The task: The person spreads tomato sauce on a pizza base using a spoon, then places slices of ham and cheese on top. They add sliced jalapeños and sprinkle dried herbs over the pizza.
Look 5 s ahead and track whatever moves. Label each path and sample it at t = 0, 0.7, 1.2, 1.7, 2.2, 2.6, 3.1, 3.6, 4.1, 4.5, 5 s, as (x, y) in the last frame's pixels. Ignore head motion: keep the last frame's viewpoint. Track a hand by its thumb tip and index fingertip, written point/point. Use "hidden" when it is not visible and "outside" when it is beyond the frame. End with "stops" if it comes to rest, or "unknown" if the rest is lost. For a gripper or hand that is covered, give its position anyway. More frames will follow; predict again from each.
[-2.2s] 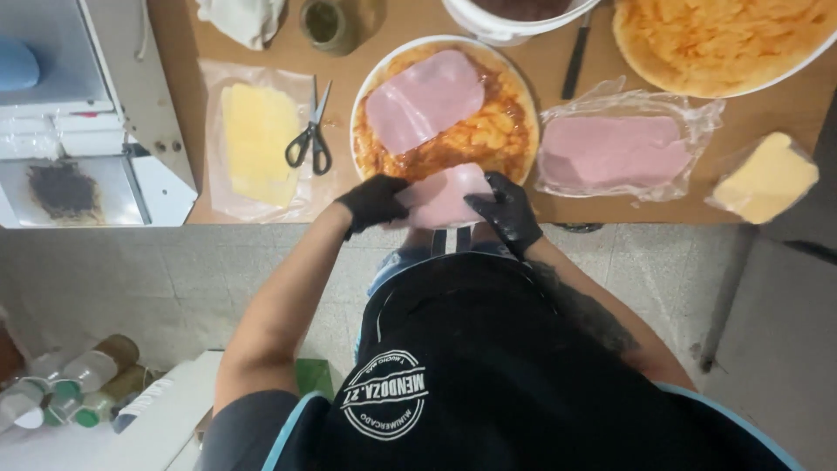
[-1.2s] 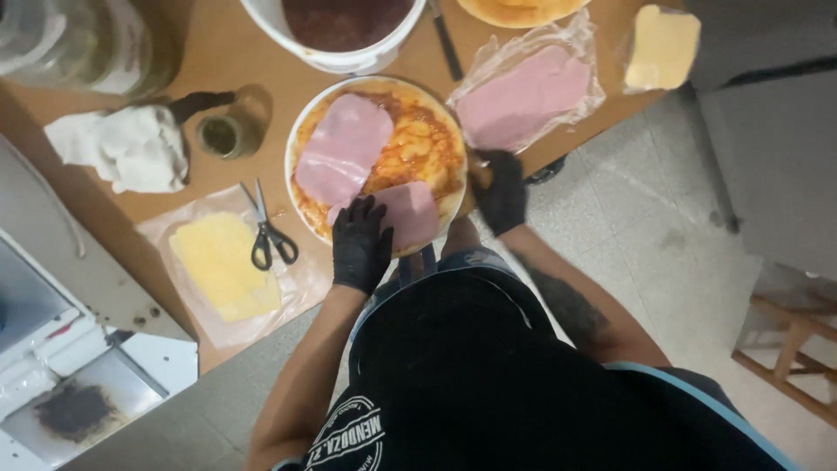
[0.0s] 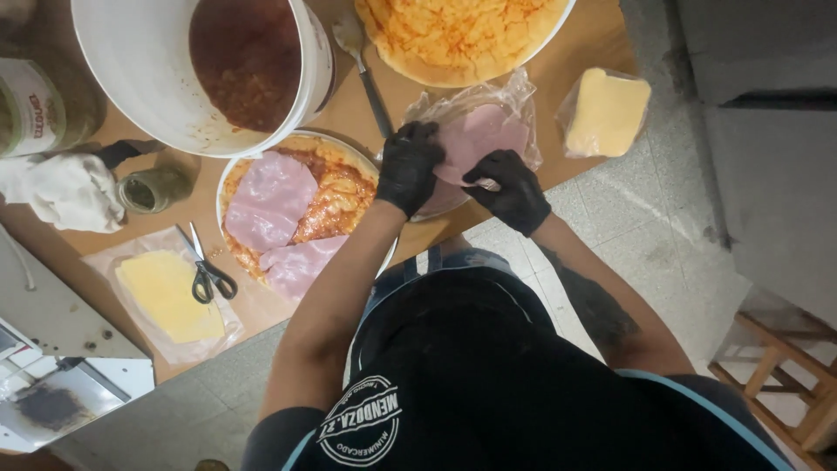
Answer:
ham slice: (471, 144) (368, 232) (354, 179) (362, 194) (370, 208) (340, 195) stops
small ham scrap: hidden hidden hidden hidden hidden hidden hidden hidden hidden (500, 133) (481, 131)
left hand: (439, 156)/(444, 148) (356, 242)/(345, 207) (336, 163)/(335, 137) (332, 245)/(339, 231) (360, 170)/(375, 153) (277, 195)/(266, 176) (269, 259)/(246, 249) (283, 257)/(262, 245) (296, 264)/(277, 248) (391, 254)/(380, 230) (341, 265)/(327, 249)
right hand: (463, 185)/(465, 176) (390, 224)/(395, 199) (387, 260)/(388, 251) (399, 207)/(403, 199) (395, 229)/(396, 220) (344, 235)/(343, 230) (367, 233)/(364, 226) (496, 154)/(504, 122) (490, 169)/(480, 150) (492, 159)/(487, 151) (496, 135)/(502, 113)

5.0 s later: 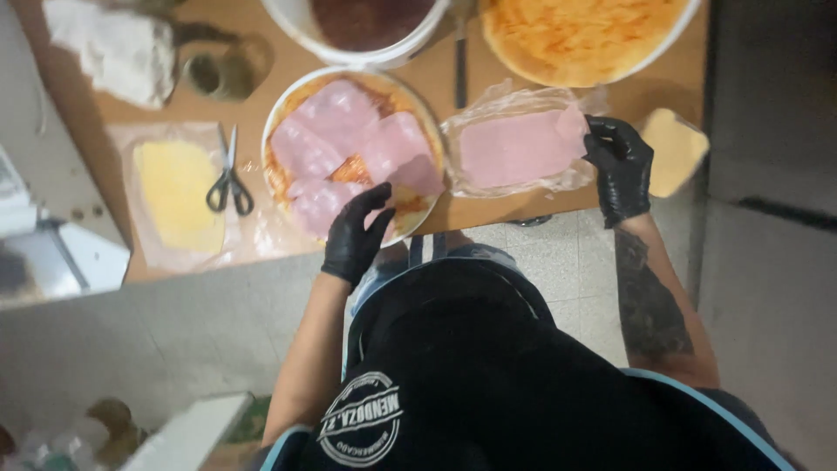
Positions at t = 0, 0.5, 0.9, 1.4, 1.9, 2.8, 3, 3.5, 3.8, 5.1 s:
small ham scrap: (572, 126) (390, 195) (392, 213) hidden hidden hidden hidden hidden hidden hidden
black-handled scissors: (229, 177) (229, 177) (229, 177) (229, 177) (229, 177) (229, 177) (236, 173) (190, 161) hidden (88, 81)
left hand: (394, 210)/(388, 188) (348, 226)/(334, 206) (354, 230)/(336, 203) (344, 164)/(323, 128) (335, 151)/(305, 118) (288, 224)/(257, 207) (271, 208)/(228, 188) (186, 181)/(136, 141) (92, 112)/outside (168, 203)/(156, 194)
right hand: (582, 135)/(595, 116) (406, 197)/(400, 183) (400, 203)/(386, 195) (344, 152)/(320, 117) (327, 138)/(308, 103) (336, 183)/(321, 169) (316, 189)/(300, 174) (238, 207)/(221, 190) (232, 208)/(217, 194) (158, 182)/(168, 171)

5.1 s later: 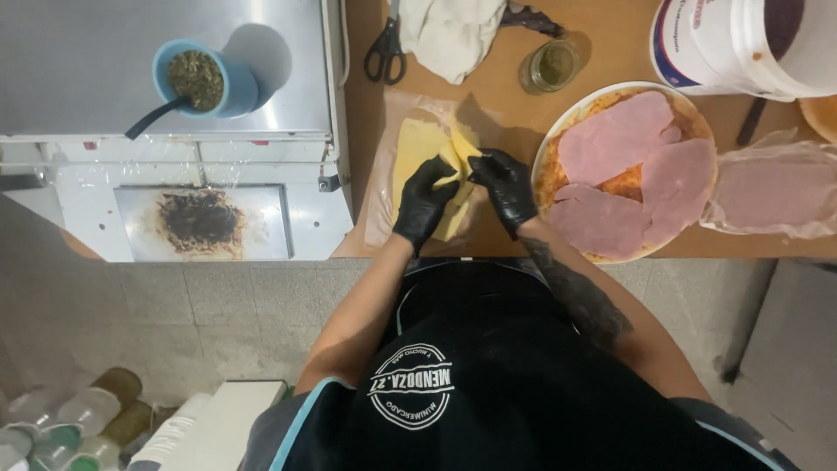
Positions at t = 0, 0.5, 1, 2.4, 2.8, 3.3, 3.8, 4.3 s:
torn cheese slice: hidden hidden hidden (589, 193) (568, 176) (607, 196) (711, 152) (679, 158)
cheese slice: (455, 154) (507, 163) (563, 195) (526, 185) (516, 195) (501, 196) (496, 201) (519, 205)
left hand: (461, 183)/(455, 172) (513, 194)/(506, 172) (578, 231)/(564, 207) (531, 181)/(496, 174) (517, 191)/(487, 184) (501, 189)/(457, 186) (493, 196)/(466, 188) (509, 205)/(504, 196)
right hand: (469, 161)/(476, 150) (507, 187)/(510, 181) (575, 205)/(578, 195) (640, 191)/(638, 150) (574, 175)/(585, 152) (620, 181)/(627, 174) (732, 163)/(738, 155) (690, 129)/(673, 128)

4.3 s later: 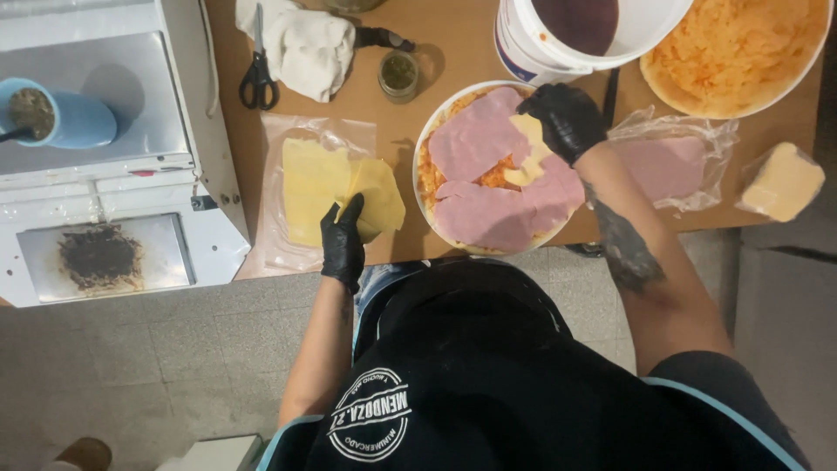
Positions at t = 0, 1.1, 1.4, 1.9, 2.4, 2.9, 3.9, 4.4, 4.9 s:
torn cheese slice: (528, 137) (533, 118) stops
cheese slice: hidden (433, 178) (425, 199) (498, 129) (440, 171) (443, 159) stops
cheese slice: hidden hidden hidden (380, 198) (381, 206) (425, 208) (474, 222) (481, 224) (481, 224)
cheese slice: (375, 196) (413, 207) (399, 210) (368, 226) (370, 230) (395, 226) (423, 204) (472, 201) (484, 166)
left hand: (359, 195)/(363, 190) (420, 188)/(423, 190) (396, 186)/(402, 189) (349, 190)/(356, 200) (350, 192)/(357, 202) (393, 195)/(403, 194) (406, 183)/(432, 165) (488, 203)/(468, 178) (490, 190)/(472, 157)
right hand: (531, 110)/(518, 111) (430, 219)/(433, 214) (443, 194)/(443, 187) (507, 141)/(508, 114) (439, 151)/(435, 142) (428, 192)/(431, 168) (462, 212)/(468, 181) (491, 218)/(498, 206) (512, 145)/(510, 137)

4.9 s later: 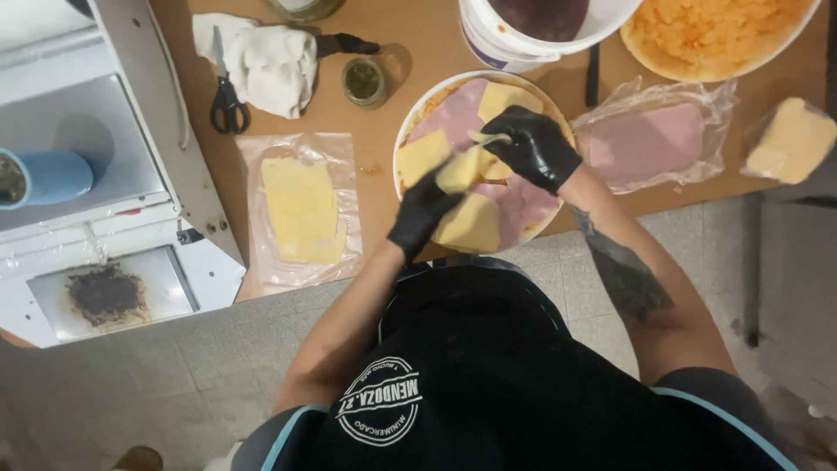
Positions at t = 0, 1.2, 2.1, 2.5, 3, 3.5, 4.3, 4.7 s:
cheese slice: (463, 165) (436, 142) (456, 134) stops
cheese slice: (301, 207) (301, 207) (288, 173) (472, 161) (545, 157) (547, 177) (553, 172) (553, 172)
left hand: (468, 191)/(449, 157) (277, 229)/(255, 216) (287, 243)/(285, 229) (313, 219)/(316, 206) (347, 208)/(348, 193) (325, 213)/(323, 199) (286, 264)/(291, 258) (287, 270)/(292, 256)
right hand: (485, 142)/(483, 134) (437, 124)/(411, 119) (304, 183)/(300, 173) (478, 168)/(481, 152) (559, 165)/(572, 161) (552, 198)/(566, 197) (303, 240)/(307, 229) (309, 211)/(311, 198)

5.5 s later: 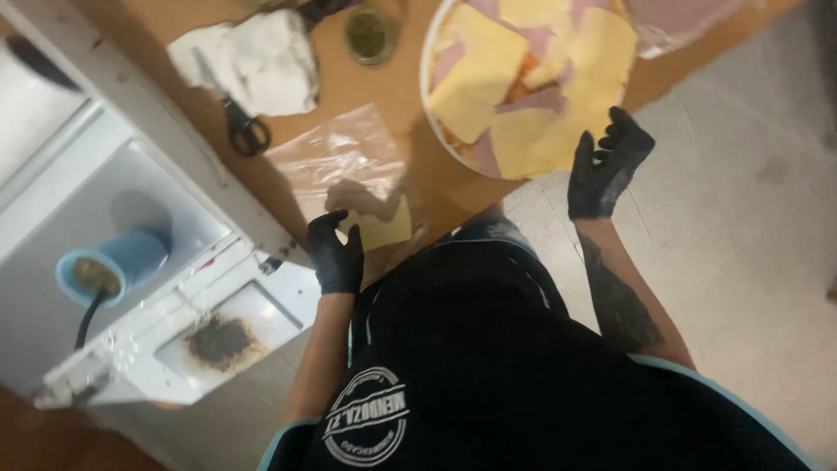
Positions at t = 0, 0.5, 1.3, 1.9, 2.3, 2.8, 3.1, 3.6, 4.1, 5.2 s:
small glass herb jar: (369, 37) (369, 37) (369, 37) (369, 37) (369, 37) (369, 37) (369, 37) (369, 37) (369, 37) (510, 92)
cheese slice: (382, 225) (361, 234) (437, 182) (552, 65) (559, 58) (550, 57) (550, 57) (550, 57) (550, 57) hidden
left hand: (353, 225)/(343, 212) (369, 258)/(300, 224) (385, 229)/(342, 191) (540, 107)/(501, 72) (551, 114)/(550, 94) (560, 136)/(549, 99) (552, 82)/(523, 67) (525, 95)/(507, 69) (518, 103)/(507, 105) (567, 91)/(466, 17)
right hand: (590, 134)/(622, 109) (364, 257)/(361, 232) (453, 185)/(455, 168) (552, 74)/(568, 62) (565, 59)/(560, 34) (556, 96)/(538, 55) (545, 58)/(561, 20) (545, 45)/(559, 5) (530, 44)/(532, 35) (497, 125)/(506, 42)

